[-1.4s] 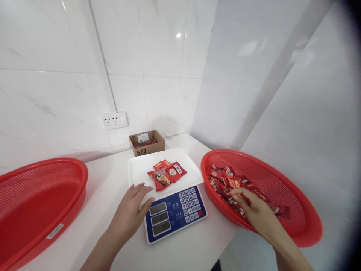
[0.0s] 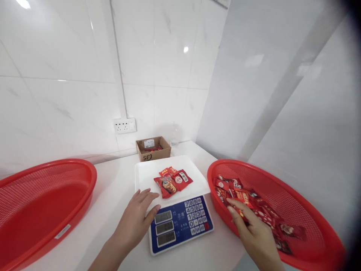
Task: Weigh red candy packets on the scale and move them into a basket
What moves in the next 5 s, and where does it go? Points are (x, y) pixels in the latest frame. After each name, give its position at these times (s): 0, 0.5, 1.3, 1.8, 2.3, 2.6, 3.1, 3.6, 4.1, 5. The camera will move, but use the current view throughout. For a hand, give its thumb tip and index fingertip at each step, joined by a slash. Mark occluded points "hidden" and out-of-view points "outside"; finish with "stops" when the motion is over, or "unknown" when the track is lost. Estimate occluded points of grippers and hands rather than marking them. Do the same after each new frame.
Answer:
large red snack packet with picture: (166, 186) (166, 186) (166, 182) (164, 183) (164, 183) (168, 185) (128, 175) (94, 202) stops
red packet with white label: (182, 178) (182, 178) (182, 178) (182, 178) (182, 178) (182, 178) (182, 178) (182, 178) (185, 178) (123, 168)
left hand: (157, 205)/(160, 197) (157, 204)/(160, 196) (171, 197)/(172, 189) (109, 193)/(105, 182) unknown
right hand: (231, 209)/(227, 201) (227, 201)/(226, 192) (227, 204)/(224, 191) (231, 207)/(226, 192) (226, 209)/(221, 197) stops

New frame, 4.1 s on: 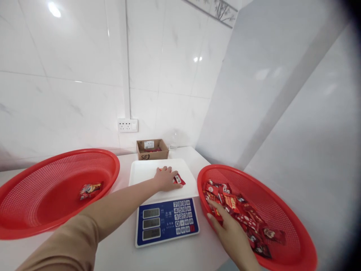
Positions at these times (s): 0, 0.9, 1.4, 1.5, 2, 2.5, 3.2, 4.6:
red packet with white label: (178, 180) (121, 162) hidden hidden hidden hidden hidden hidden
red candy packet with gold lettering: hidden hidden hidden hidden hidden hidden (229, 197) (165, 186)
left hand: (184, 186)/(178, 174) (122, 164)/(121, 164) unknown
right hand: (211, 214)/(208, 202) (211, 213)/(208, 201) (195, 193)/(187, 183) (185, 191)/(176, 179) (235, 213)/(230, 196) (245, 242)/(232, 205) (238, 199)/(237, 202) (231, 223)/(223, 200)

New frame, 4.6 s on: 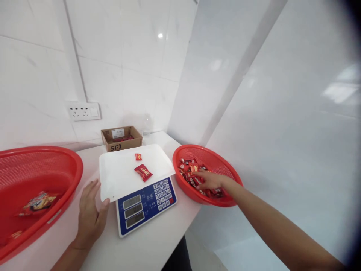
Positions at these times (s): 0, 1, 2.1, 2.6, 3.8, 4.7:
dark red candy packet: hidden hidden (177, 156) (145, 164) (145, 166) hidden
orange-red candy packet: hidden hidden (180, 145) (149, 146) (125, 166) (125, 166)
right hand: (200, 188)/(193, 173) (195, 172)/(191, 167) (177, 146)/(176, 147) (147, 149)/(148, 152) (148, 162)/(142, 162) (130, 168)/(130, 160)

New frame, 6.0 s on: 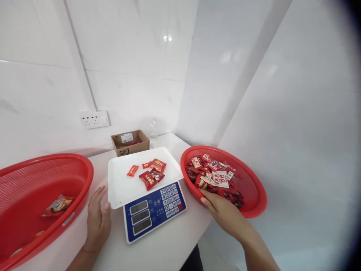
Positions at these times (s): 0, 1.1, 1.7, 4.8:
white and red candy packet: hidden (203, 167) (144, 175) (144, 175)
right hand: (203, 197)/(198, 190) (212, 170)/(207, 171) (181, 181)/(180, 171) (200, 196)/(199, 190)

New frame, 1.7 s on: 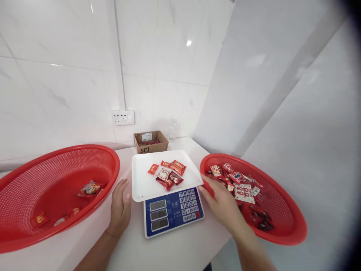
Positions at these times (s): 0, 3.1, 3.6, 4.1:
large red snack packet with picture: (90, 189) hidden hidden outside
red packet with white label: (100, 192) hidden hidden outside
red plastic basket: (56, 192) hidden outside outside
red plastic basket: hidden (55, 175) (55, 175) (81, 173)
right hand: (202, 187)/(200, 176) (220, 206)/(219, 200) stops

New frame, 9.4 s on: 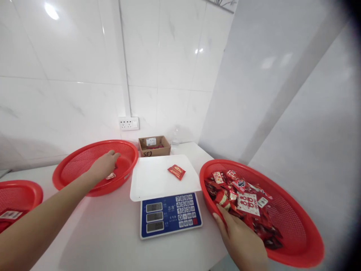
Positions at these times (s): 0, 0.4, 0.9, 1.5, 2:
square red candy packet: (177, 172) (177, 172) (179, 168) (118, 171) hidden
left hand: (111, 163)/(117, 160) (144, 171)/(147, 165) (180, 174)/(181, 168) (119, 170)/(119, 158) (110, 172)/(112, 164)

